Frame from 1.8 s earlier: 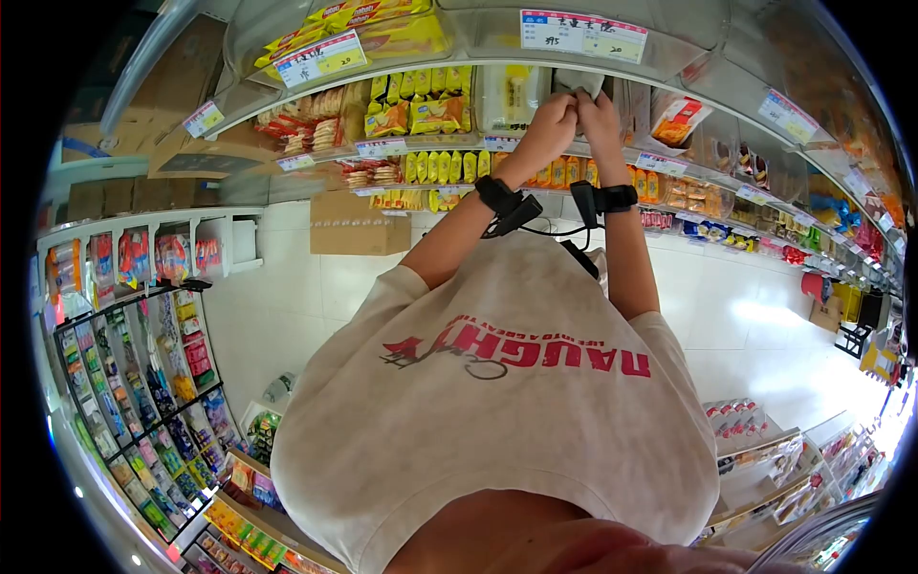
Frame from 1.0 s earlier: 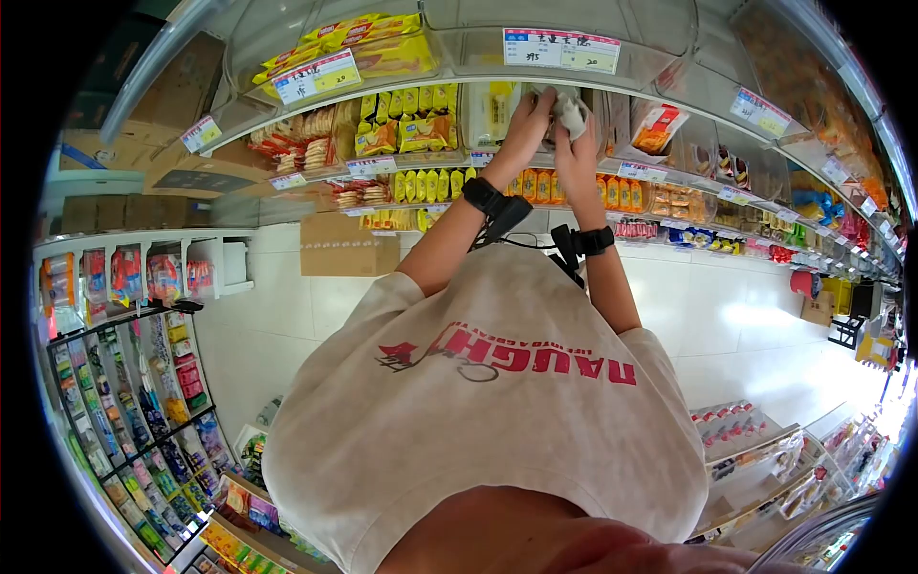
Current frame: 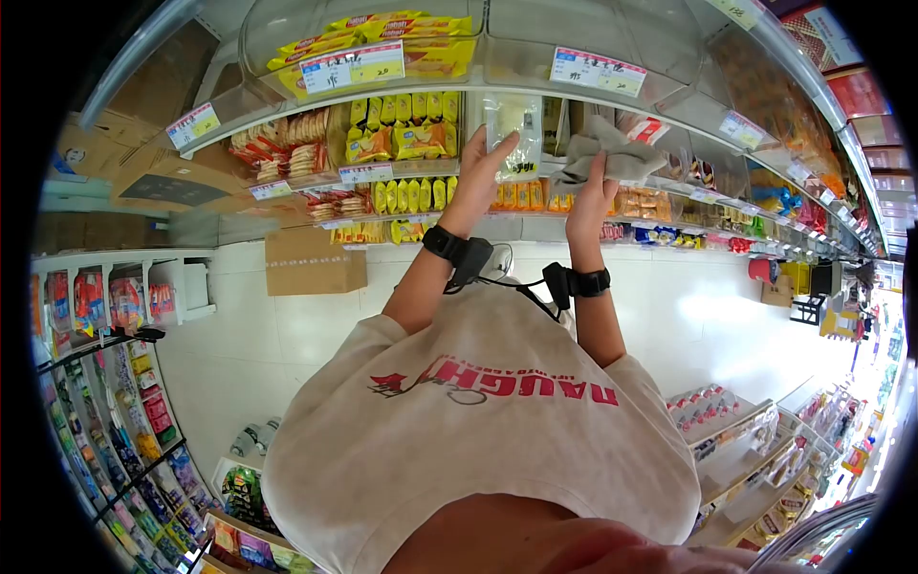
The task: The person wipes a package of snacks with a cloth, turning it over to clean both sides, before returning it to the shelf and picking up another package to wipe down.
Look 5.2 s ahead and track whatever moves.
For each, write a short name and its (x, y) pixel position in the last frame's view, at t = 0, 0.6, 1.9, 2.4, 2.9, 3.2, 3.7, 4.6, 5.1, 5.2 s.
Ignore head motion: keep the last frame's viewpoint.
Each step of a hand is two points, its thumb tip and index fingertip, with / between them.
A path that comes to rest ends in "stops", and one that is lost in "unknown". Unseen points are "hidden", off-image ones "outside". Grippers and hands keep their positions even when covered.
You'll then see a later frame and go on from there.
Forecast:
grey cloth: (610, 154) (525, 163) (680, 306) (678, 310) (662, 290) (625, 257) (631, 270) (634, 315) (602, 264) (595, 254)
clear snack packet with yellow label: (514, 138) (508, 197) (625, 310) (663, 279) (612, 270) (578, 234) (585, 215) (576, 235) (573, 228) (562, 220)
left hand: (514, 137)/(515, 122) (479, 183)/(511, 165) (655, 323)/(651, 304) (683, 327)/(696, 302) (627, 289)/(639, 266) (579, 250)/(603, 224) (587, 219)/(606, 209) (590, 260)/(588, 252) (577, 270)/(571, 258) (547, 262)/(544, 246)
right hand: (599, 157)/(599, 146) (506, 198)/(512, 166) (678, 308)/(666, 287) (660, 321)/(672, 295) (646, 294)/(658, 270) (607, 277)/(629, 233) (606, 277)/(605, 251) (633, 338)/(631, 313) (591, 264)/(588, 246) (581, 253)/(582, 233)

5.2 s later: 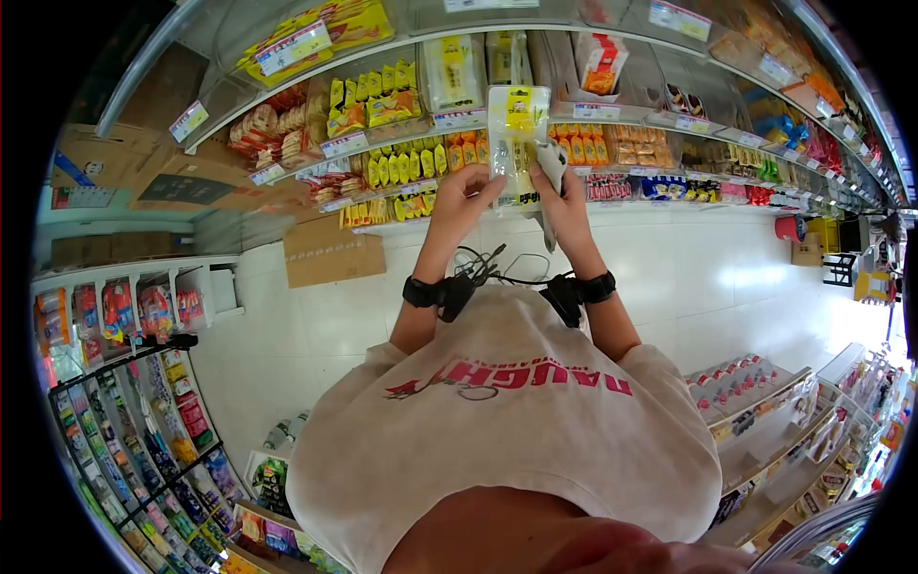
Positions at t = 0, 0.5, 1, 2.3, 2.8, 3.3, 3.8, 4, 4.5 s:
grey cloth: (551, 171) (501, 147) (520, 133) (503, 60) (503, 67) (513, 70) (517, 65) (506, 64) (562, 68)
clear snack packet with yellow label: (518, 148) (470, 153) (479, 147) (457, 70) stops
clear snack packet with yellow label: (508, 59) (508, 59) (508, 59) hidden hidden hidden hidden hidden (479, 86)
left hand: (500, 184)/(497, 171) (443, 181)/(448, 163) (450, 166)/(459, 154) (478, 78)/(474, 67) (505, 67)/(505, 70) (507, 65)/(517, 71) (514, 56)/(527, 68) (508, 48)/(519, 58) (466, 58)/(473, 63)
right hand: (534, 170)/(534, 153) (482, 136)/(485, 129) (500, 118)/(500, 115) (499, 68)/(512, 56) (503, 78)/(511, 69) (497, 80)/(506, 71) (501, 79)/(508, 78) (501, 73)/(506, 60) (543, 62)/(544, 56)

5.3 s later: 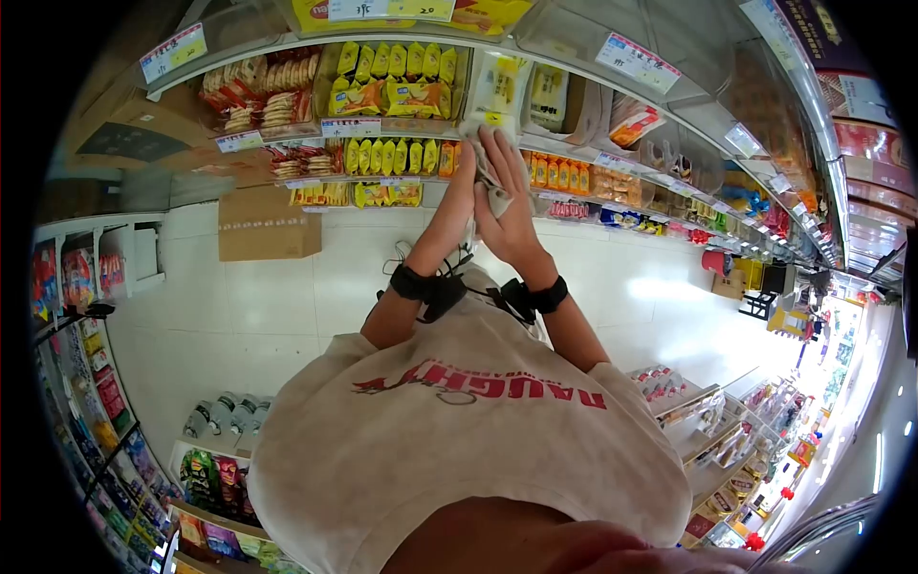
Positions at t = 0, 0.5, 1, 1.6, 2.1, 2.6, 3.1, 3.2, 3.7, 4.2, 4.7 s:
grey cloth: (489, 172) (575, 221) (654, 283) (696, 315) (632, 284) (585, 211) (497, 176) (490, 193) (538, 143) (521, 112) (556, 79)
clear snack packet with yellow label: (478, 175) (553, 187) (631, 265) (643, 285) (623, 245) (567, 173) (479, 152) (480, 148) (509, 121) (513, 86) (500, 85)
left hand: (460, 143)/(496, 145) (551, 184)/(539, 159) (671, 251)/(673, 216) (669, 290)/(666, 269) (649, 247)/(647, 227) (563, 205)/(543, 171) (453, 149)/(466, 165) (447, 141)/(462, 160) (504, 123)/(493, 121) (498, 93)/(520, 69) (524, 113)/(519, 97)
right hand: (478, 180)/(482, 138) (578, 201)/(565, 185) (653, 280)/(648, 260) (696, 326)/(703, 294) (626, 279)/(619, 269) (565, 214)/(581, 194) (476, 186)/(489, 155) (473, 184)/(475, 167) (524, 141)/(525, 133) (522, 131)/(529, 108) (549, 82)/(551, 77)

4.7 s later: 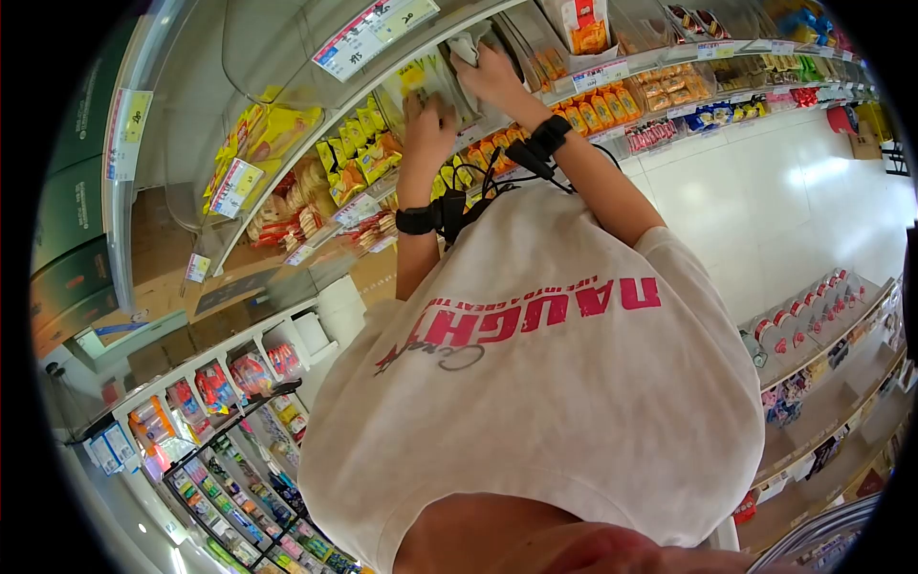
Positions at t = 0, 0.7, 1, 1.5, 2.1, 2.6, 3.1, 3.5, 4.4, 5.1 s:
grey cloth: (463, 49) (480, 46) (467, 108) (434, 172) (368, 204) (532, 217) (608, 226) (644, 263) (504, 258) (458, 154)
clear snack packet with yellow label: (483, 57) (468, 78) (434, 114) (389, 168) (403, 256) (490, 234) (588, 211) (594, 223) (450, 206) (414, 138)
left hand: (451, 109)/(441, 96) (445, 81)/(436, 67) (415, 98)/(420, 87) (372, 178)/(326, 179) (345, 256)/(386, 204) (478, 228)/(452, 194) (565, 240)/(597, 205) (585, 242)/(596, 219) (428, 215)/(445, 205) (421, 189)/(392, 159)
right hand: (452, 61)/(464, 48) (470, 58)/(475, 63) (463, 114)/(466, 107) (430, 189)/(426, 170) (370, 237)/(368, 203) (511, 227)/(500, 195) (590, 262)/(598, 217) (640, 289)/(642, 255) (519, 260)/(495, 243) (445, 171)/(452, 156)

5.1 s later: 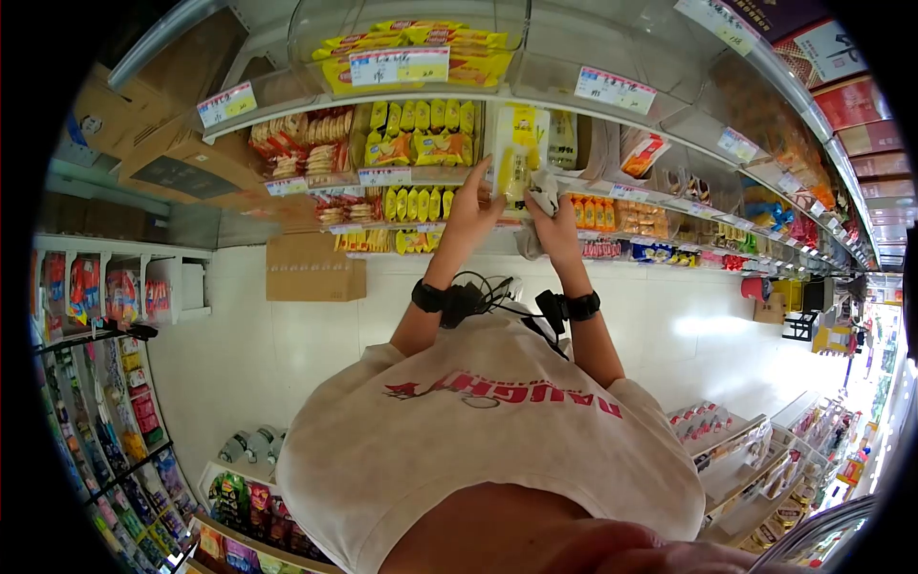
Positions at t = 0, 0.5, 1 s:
grey cloth: (544, 191) (537, 134) (556, 142)
left hand: (505, 198)/(493, 160) (515, 150)/(519, 123) (533, 172)/(531, 138)
right hand: (528, 196)/(534, 189) (534, 161)/(540, 137) (566, 120)/(568, 108)

